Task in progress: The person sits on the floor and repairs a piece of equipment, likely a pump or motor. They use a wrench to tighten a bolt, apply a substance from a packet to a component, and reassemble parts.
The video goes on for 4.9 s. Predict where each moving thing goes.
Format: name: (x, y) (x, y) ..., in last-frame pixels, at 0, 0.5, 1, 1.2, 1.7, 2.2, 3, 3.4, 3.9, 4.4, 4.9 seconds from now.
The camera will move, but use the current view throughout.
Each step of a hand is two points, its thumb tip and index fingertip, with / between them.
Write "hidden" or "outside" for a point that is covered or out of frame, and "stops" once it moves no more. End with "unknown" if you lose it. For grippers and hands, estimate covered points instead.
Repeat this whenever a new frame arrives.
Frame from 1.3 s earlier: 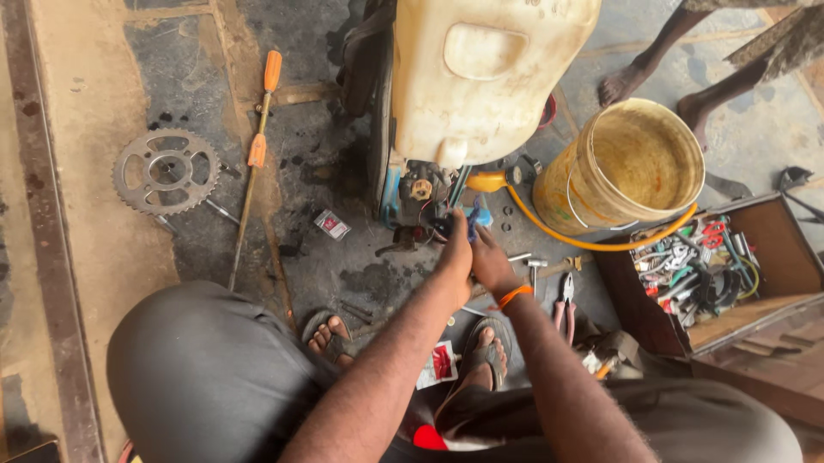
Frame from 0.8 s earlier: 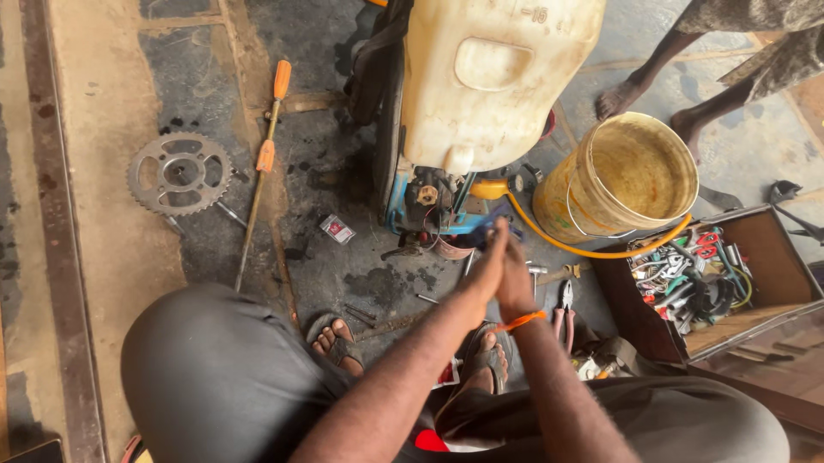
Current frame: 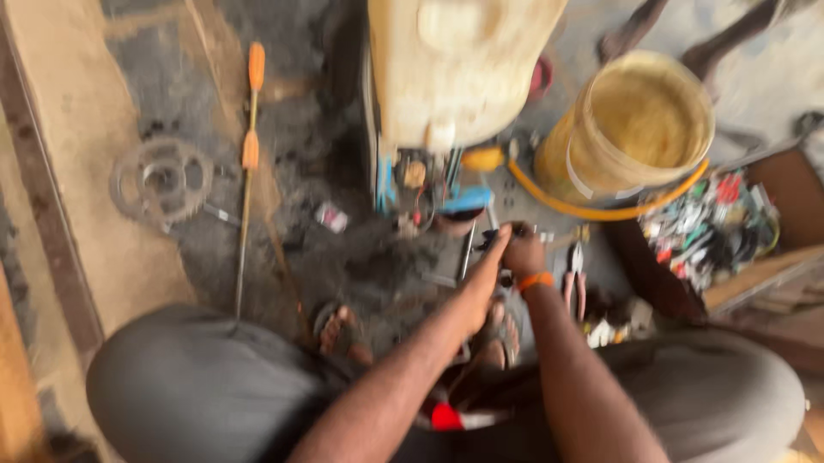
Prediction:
dark blue rag: (500, 242) (541, 290) stops
backpack sprayer with cream tank and blue frame: (451, 75) (450, 75) (449, 45) (450, 38) (458, 52) (458, 107) (458, 121) (466, 120) (473, 119) (471, 120) (476, 109)
small dark red bowl: (456, 221) (456, 221) (434, 208) hidden hidden hidden hidden hidden hidden hidden hidden
left hand: (503, 233)/(515, 262) (433, 75)/(338, 28) (429, 22)/(355, 19) (433, 14)/(359, 13) (435, 35)/(357, 39) (433, 118)/(351, 107) (417, 174)/(353, 160) (423, 231)/(362, 195) (419, 227)/(363, 192) (404, 227)/(369, 187) (402, 231)/(367, 185)
right hand: (499, 224)/(499, 225) (451, 245)/(469, 212) (423, 225)/(433, 213) (480, 160)/(488, 166) (475, 136)/(468, 146) (474, 185)/(464, 189) (460, 217)/(465, 197) (424, 234)/(470, 197) (421, 230)/(473, 202) (420, 214)/(415, 227) (426, 207)/(422, 218)

